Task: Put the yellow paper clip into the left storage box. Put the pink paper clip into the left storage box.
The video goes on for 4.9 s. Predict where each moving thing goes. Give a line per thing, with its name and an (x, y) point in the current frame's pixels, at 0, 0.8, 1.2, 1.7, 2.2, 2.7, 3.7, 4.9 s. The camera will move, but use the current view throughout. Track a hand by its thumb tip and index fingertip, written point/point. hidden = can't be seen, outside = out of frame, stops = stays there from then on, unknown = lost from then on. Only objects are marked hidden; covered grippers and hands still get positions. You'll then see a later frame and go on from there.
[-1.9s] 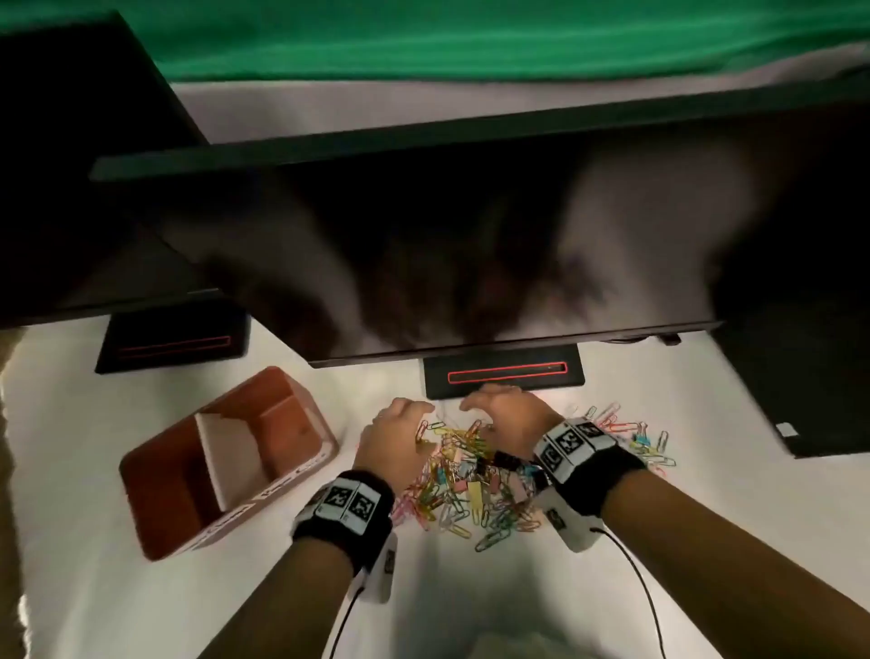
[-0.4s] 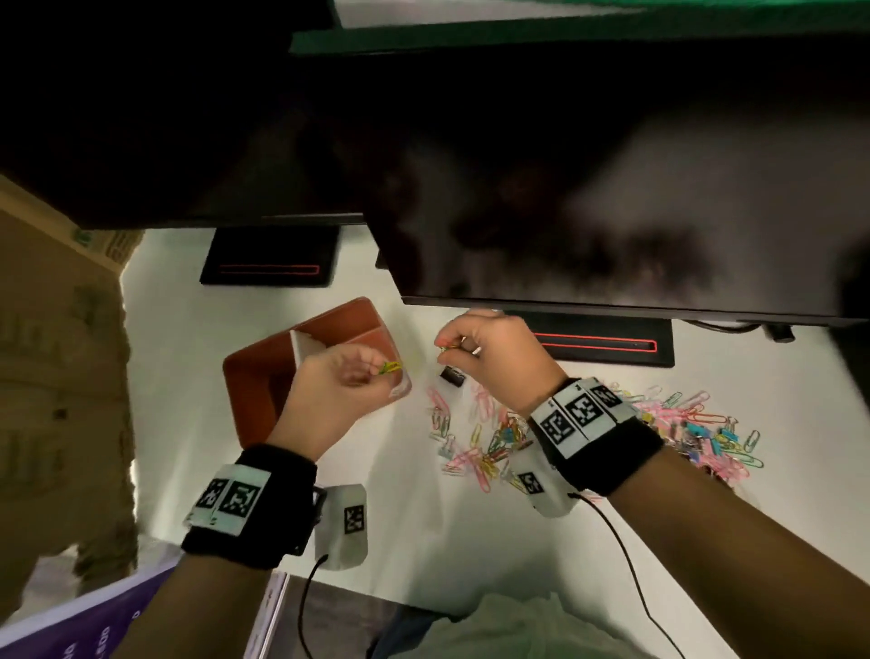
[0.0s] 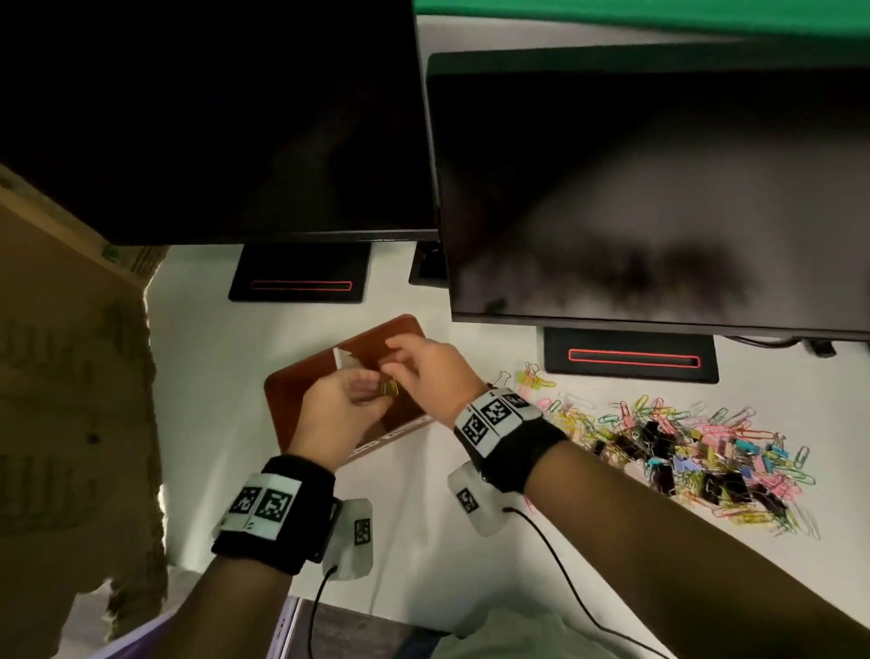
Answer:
pink paper clip: hidden hidden (498, 434) (500, 443) (501, 435) (403, 373) (410, 352) (410, 352)
pink paper clip: hidden (524, 393) (561, 362) (575, 394) (568, 412) (475, 371) hidden hidden
pink paper clip: hidden hidden hidden hidden hidden hidden (513, 475) (458, 406)
left hand: (389, 402)/(384, 382) (508, 457)/(500, 416) (493, 446)/(495, 425) (497, 443)/(494, 443) (497, 436)/(493, 439) (406, 385)/(404, 387) (511, 484)/(503, 446) (462, 414)/(460, 417)
right hand: (384, 365)/(384, 341) (526, 390)/(520, 386) (557, 365)/(560, 367) (586, 400)/(565, 386) (585, 412)/(570, 410) (488, 377)/(475, 373) (539, 442)/(526, 402) (499, 404)/(500, 400)

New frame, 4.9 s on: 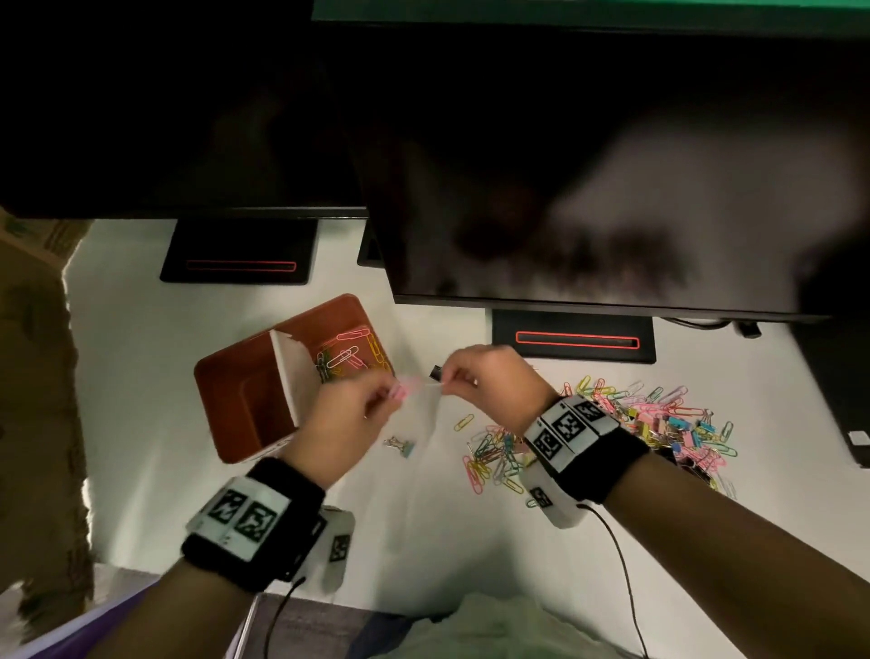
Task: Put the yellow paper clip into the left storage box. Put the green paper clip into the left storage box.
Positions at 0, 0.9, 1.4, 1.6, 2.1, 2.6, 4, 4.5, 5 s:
yellow paper clips: hidden hidden hidden hidden (489, 449) (476, 446) (337, 356) hidden hidden
yellow and orange paper clips: hidden hidden (525, 374) (527, 373) (520, 376) (521, 393) (409, 362) hidden hidden
light blue binder clip: (404, 447) (404, 447) (404, 447) (404, 447) (404, 447) (404, 447) (404, 447) (404, 447) (419, 424)
left hand: (404, 398)/(402, 401) (474, 430)/(473, 402) (465, 425)/(471, 428) (475, 461)/(486, 434) (489, 450)/(486, 441) (475, 444)/(473, 441) (341, 369)/(335, 362) (402, 460)/(412, 428) (422, 433)/(422, 413)
right hand: (443, 388)/(444, 384) (534, 389)/(528, 370) (545, 383)/(535, 364) (553, 391)/(544, 368) (537, 390)/(514, 367) (537, 390)/(527, 390) (408, 365)/(407, 362) (450, 420)/(446, 402) (475, 434)/(472, 428)

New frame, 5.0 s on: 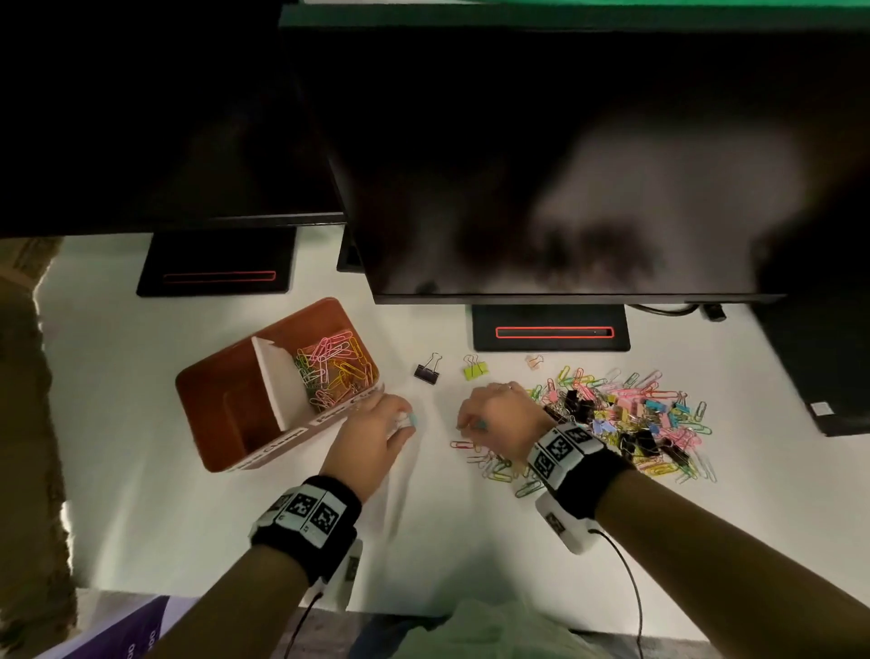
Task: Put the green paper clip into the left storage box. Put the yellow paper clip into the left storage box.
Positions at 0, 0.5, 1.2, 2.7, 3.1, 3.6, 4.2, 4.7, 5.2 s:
light blue binder clip: (405, 421) (414, 404) stops
teal binder clip: (480, 425) (472, 401) stops
green paper clip: hidden hidden hidden (480, 437) (327, 350) hidden hidden hidden hidden
yellow binder clip: hidden hidden hidden hidden hidden (526, 418) (526, 418) (526, 418) (477, 404)
left hand: (409, 431)/(408, 411) (378, 452)/(386, 456) (462, 447)/(465, 433) (445, 427)/(451, 431) (315, 369)/(313, 357) (502, 423)/(507, 402) (502, 417)/(498, 418) (498, 429)/(493, 404) (479, 421)/(474, 393)
right hand: (461, 429)/(458, 423) (485, 412)/(480, 410) (516, 447)/(492, 412) (495, 435)/(491, 441) (334, 358)/(334, 341) (553, 373)/(542, 360) (534, 393)/(525, 384) (541, 397)/(538, 396) (543, 386)/(534, 382)

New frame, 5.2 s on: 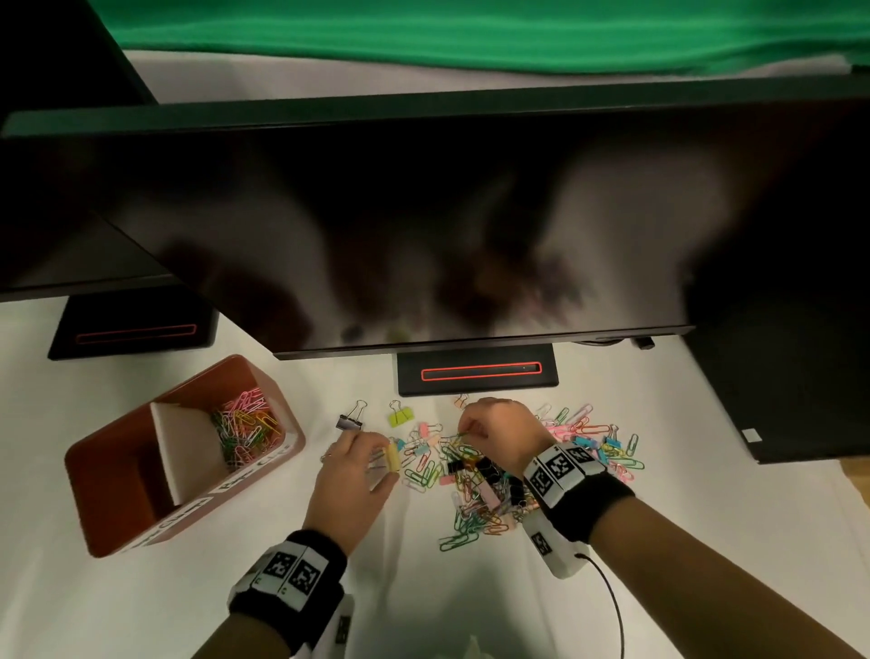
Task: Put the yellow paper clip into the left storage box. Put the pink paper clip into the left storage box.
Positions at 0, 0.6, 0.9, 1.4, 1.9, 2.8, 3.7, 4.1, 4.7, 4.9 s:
teal binder clip: (413, 446) (413, 446) (413, 446) (387, 459) hidden hidden hidden hidden hidden hidden
yellow binder clip: (393, 458) (358, 454) stops
yellow paper clip: hidden hidden hidden (433, 459) (191, 413) hidden hidden hidden hidden hidden
left hand: (398, 475)/(392, 445) (407, 481)/(417, 476) (394, 472)/(405, 466) (357, 482)/(370, 473) (190, 429)/(185, 413) (417, 453)/(420, 423) (408, 454)/(413, 418) (411, 440)/(417, 439) (413, 445)/(423, 443) (421, 467)/(423, 468)
right hand: (463, 433)/(457, 428) (459, 452)/(446, 448) (459, 457)/(446, 452) (438, 459)/(424, 454) (192, 411)/(187, 400) (441, 438)/(419, 430) (449, 434)/(434, 431) (463, 440)/(454, 428) (454, 442)/(452, 448) (483, 412)/(479, 412)

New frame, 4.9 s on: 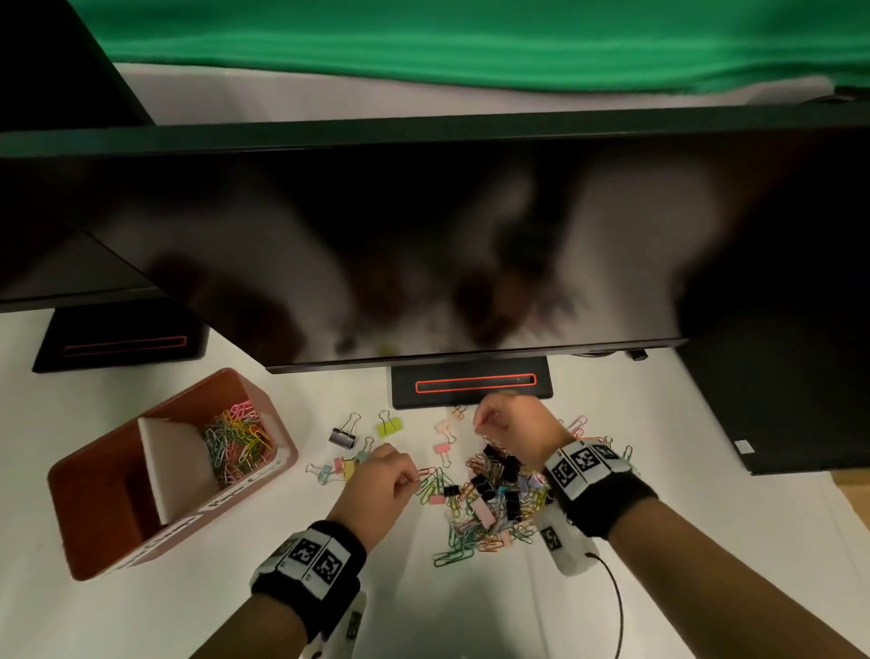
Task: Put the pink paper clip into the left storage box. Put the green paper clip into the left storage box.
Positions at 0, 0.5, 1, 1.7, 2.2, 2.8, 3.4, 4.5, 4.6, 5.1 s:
pink paper clip: hidden (437, 485) (427, 485) (206, 435) hidden hidden hidden hidden hidden hidden
green paper clips: hidden hidden hidden hidden (454, 554) (454, 554) (454, 554) (454, 554) (457, 552) (455, 527)
left hand: (415, 481)/(418, 483) (440, 477)/(434, 474) (414, 526)/(417, 512) (212, 453)/(203, 437) (356, 508)/(335, 517) (358, 501)/(359, 507) (417, 465)/(428, 467) (455, 554)/(462, 518) (458, 561)/(464, 519) (448, 523)/(445, 519)
right hand: (477, 425)/(473, 425) (482, 474)/(479, 483) (456, 455)/(449, 453) (198, 452)/(191, 412) (443, 461)/(437, 452) (434, 478)/(424, 462) (446, 475)/(441, 460) (491, 457)/(488, 457) (491, 458)/(488, 461) (490, 462)/(479, 460)

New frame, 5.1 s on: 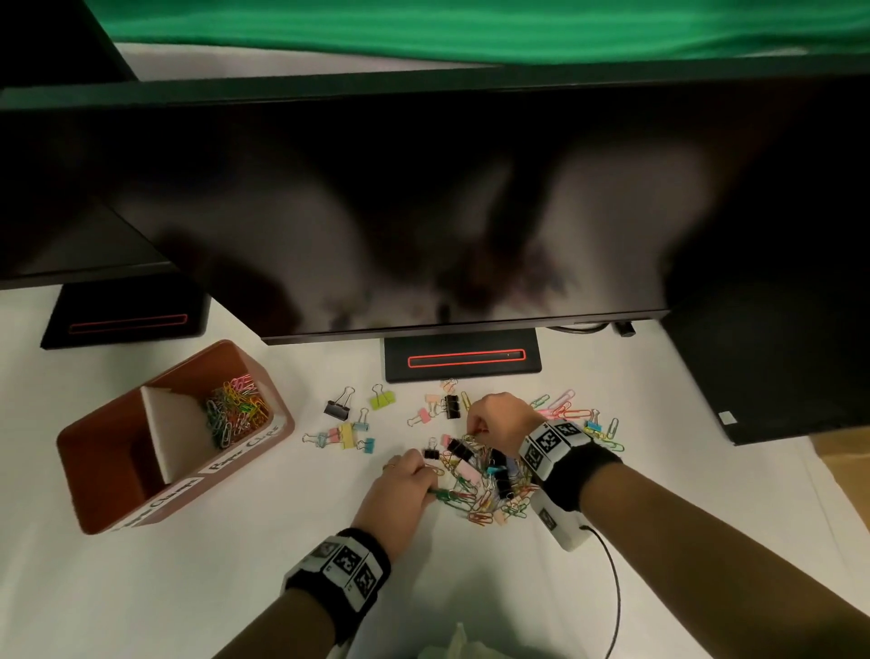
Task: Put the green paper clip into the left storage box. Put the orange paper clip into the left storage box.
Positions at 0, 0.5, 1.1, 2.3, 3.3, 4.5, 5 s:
green paper clips: (446, 496) (381, 491) (204, 422) hidden hidden hidden hidden
orange paper clip: hidden hidden hidden hidden (474, 441) (212, 388) hidden
left hand: (437, 489)/(435, 486) (363, 489)/(361, 491) (213, 433)/(202, 403) (428, 455)/(437, 441) (442, 462)/(444, 458) (195, 409)/(200, 397) (388, 491)/(389, 459)
right hand: (479, 432)/(469, 431) (416, 415)/(409, 409) (202, 388)/(199, 376) (477, 407)/(472, 399) (477, 443)/(473, 435) (207, 406)/(213, 383) (476, 403)/(470, 391)

